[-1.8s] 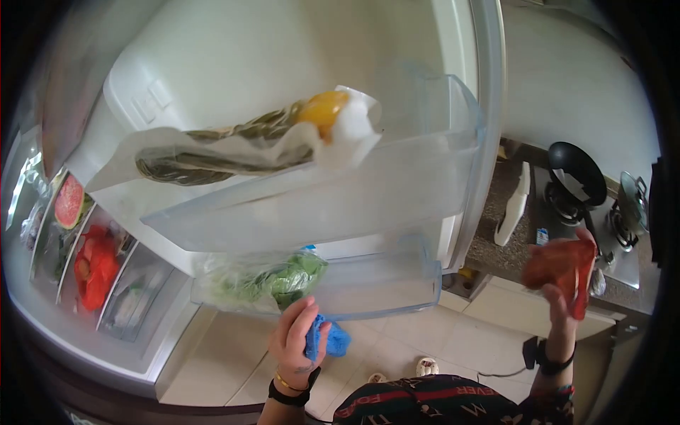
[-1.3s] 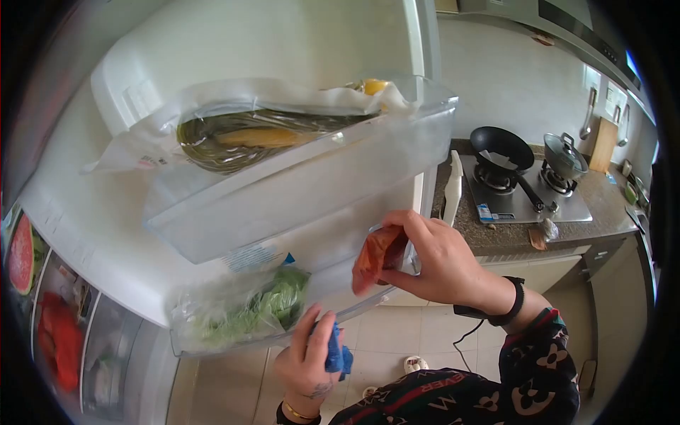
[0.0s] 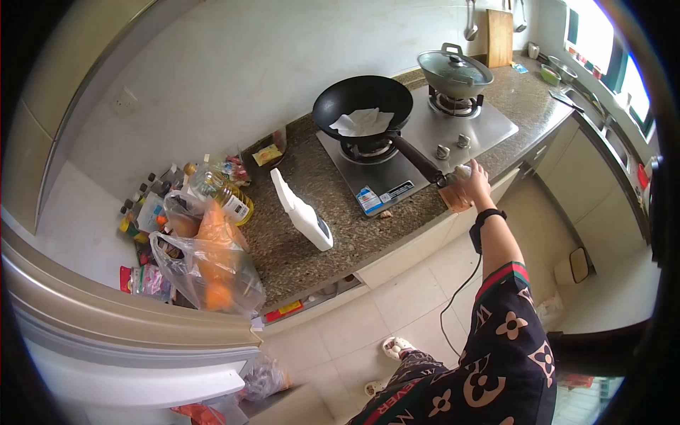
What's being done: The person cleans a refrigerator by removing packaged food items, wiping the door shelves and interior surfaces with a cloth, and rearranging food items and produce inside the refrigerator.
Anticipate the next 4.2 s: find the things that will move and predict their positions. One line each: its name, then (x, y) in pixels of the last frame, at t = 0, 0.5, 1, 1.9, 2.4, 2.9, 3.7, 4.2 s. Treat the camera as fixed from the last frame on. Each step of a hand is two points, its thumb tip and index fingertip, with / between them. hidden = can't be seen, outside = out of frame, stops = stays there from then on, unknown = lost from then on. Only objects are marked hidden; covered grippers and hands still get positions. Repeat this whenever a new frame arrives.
small clear bag of brown food: hidden (481, 173) (322, 401) outside outside stops

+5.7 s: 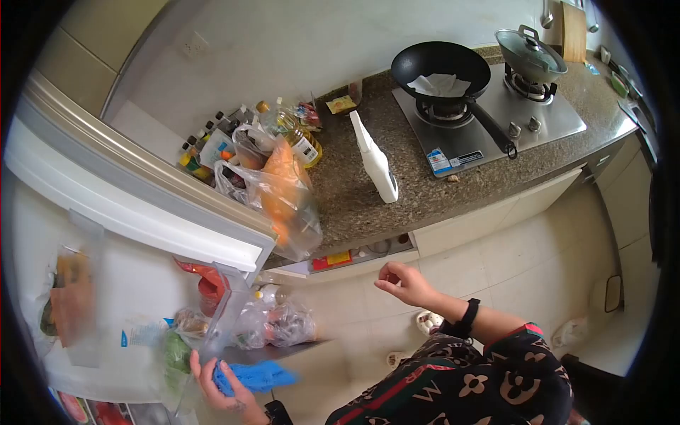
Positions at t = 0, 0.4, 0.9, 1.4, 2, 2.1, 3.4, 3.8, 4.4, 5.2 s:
blue cleaning cloth: (255, 376) (287, 384) outside outside outside outside outside (158, 414) (164, 377) outside
left hand: (219, 367)/(211, 362) (279, 373)/(264, 362) outside/(248, 414) outside outside outside outside outside outside outside
right hand: (377, 284)/(384, 280) (344, 363)/(326, 336) (274, 424)/(262, 424) outside outside outside (135, 406)/(142, 411) (138, 410)/(143, 394) (162, 385)/(165, 372) outside

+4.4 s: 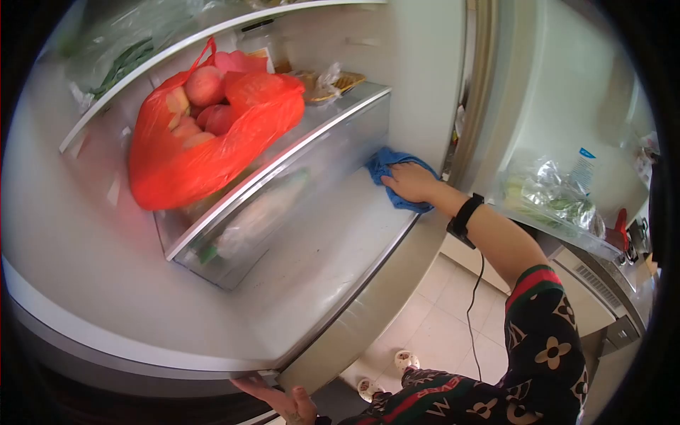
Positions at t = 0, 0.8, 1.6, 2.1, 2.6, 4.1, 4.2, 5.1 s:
blue cleaning cloth: (399, 176) (289, 285) (299, 318) (304, 364) outside (347, 250) (330, 252) (304, 323)
left hand: (291, 388)/(232, 371) (292, 406)/(232, 372) (242, 397)/(240, 362) (238, 398)/(251, 360) outside (311, 398)/(267, 386) (308, 399)/(267, 385) (304, 398)/(267, 384)
right hand: (386, 179)/(392, 174) (255, 308)/(244, 284) (280, 348)/(265, 328) (296, 381)/(287, 356) outside (323, 262)/(315, 237) (304, 271)/(293, 248) (279, 331)/(268, 328)

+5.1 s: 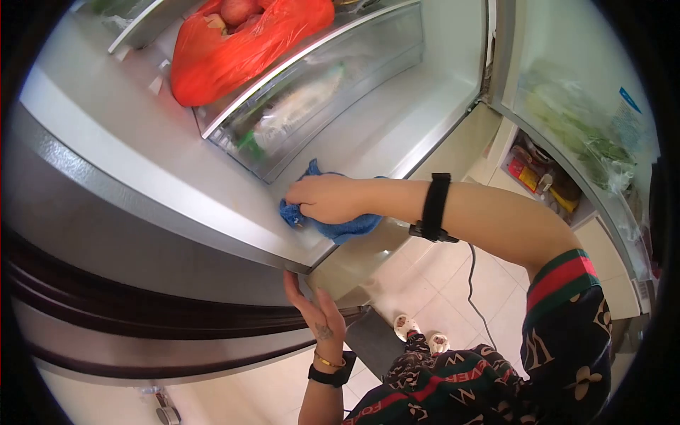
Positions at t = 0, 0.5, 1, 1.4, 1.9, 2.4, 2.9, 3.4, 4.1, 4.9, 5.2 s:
blue cleaning cloth: (329, 207) (461, 285) (448, 180) (309, 329) (355, 187) (442, 203) (350, 149) (381, 104) (385, 104) (391, 82) (419, 72)
left hand: (320, 289)/(286, 271) (317, 302)/(287, 277) (297, 320)/(287, 297) (262, 349)/(268, 321) (278, 356)/(282, 330) (291, 343)/(280, 313) (349, 312)/(308, 276) (378, 222)/(352, 189) (317, 91)/(318, 103) (315, 82)/(328, 114) (314, 87)/(327, 107)
right hand: (303, 212)/(294, 211) (454, 274)/(446, 274) (450, 184)/(452, 166) (302, 357)/(287, 344) (336, 215)/(329, 197) (464, 160)/(440, 152) (325, 171)/(314, 163) (361, 120)/(353, 113) (381, 130)/(366, 123) (380, 92)/(373, 86) (393, 86)/(389, 79)

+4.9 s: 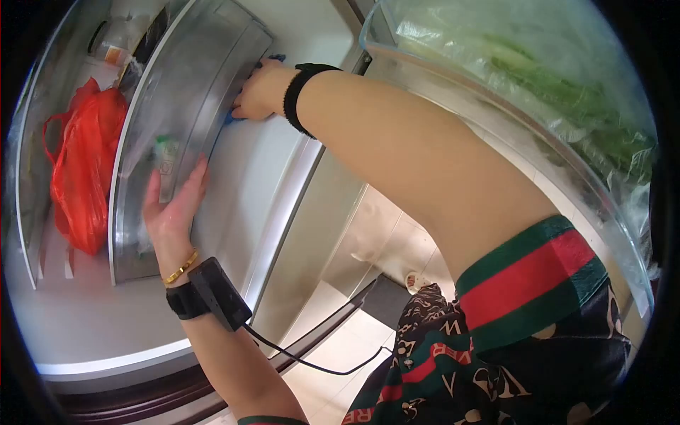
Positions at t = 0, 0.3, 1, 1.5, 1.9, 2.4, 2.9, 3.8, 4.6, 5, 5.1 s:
blue cleaning cloth: (252, 90) (284, 55) (323, 43) (436, 164) (438, 207) (429, 194) (300, 67) (249, 121) (247, 264) (215, 299) (238, 329)
left hand: (154, 174)/(198, 173) (159, 173)/(194, 167) (168, 166)/(198, 157) (148, 222)/(178, 198) (199, 337)/(184, 313) (228, 352)/(215, 341) (244, 335)/(215, 322) (231, 347)/(222, 321) (226, 368)/(231, 340) (234, 369)/(240, 341) (231, 373)/(236, 344)
right hand: (238, 116)/(237, 106) (254, 95)/(254, 83) (328, 88)/(328, 74) (441, 184)/(454, 163) (454, 204)/(447, 195) (437, 167)/(428, 164) (286, 85)/(298, 46) (251, 156)/(256, 134) (235, 270)/(243, 250) (242, 323)/(230, 310) (251, 345)/(241, 333)

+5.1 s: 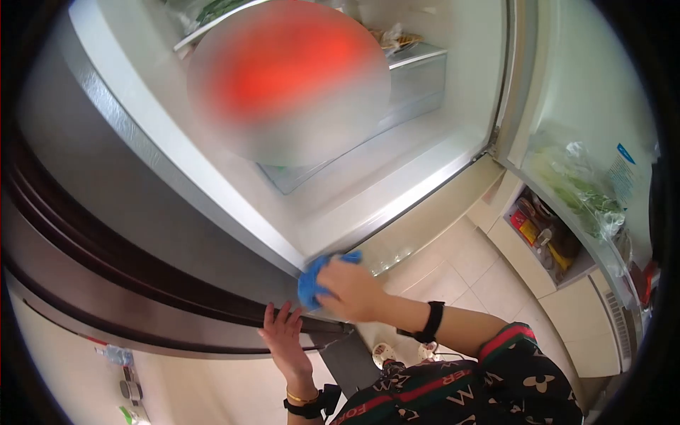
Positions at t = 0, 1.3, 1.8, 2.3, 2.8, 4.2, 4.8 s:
blue cleaning cloth: (321, 278) (364, 236) (97, 48) (259, 208) (87, 33) (171, 123) (314, 230)
left hand: (256, 329)/(271, 305) (263, 318)/(258, 299) (284, 291)/(259, 264) (257, 296)/(266, 258) (255, 296)/(265, 259) (264, 291)/(266, 263) (256, 292)/(264, 259)
right hand: (324, 300)/(321, 283) (373, 234)/(345, 235) (76, 83)/(92, 4) (249, 244)/(245, 216) (79, 40)/(98, 22) (151, 156)/(171, 133) (311, 237)/(309, 231)

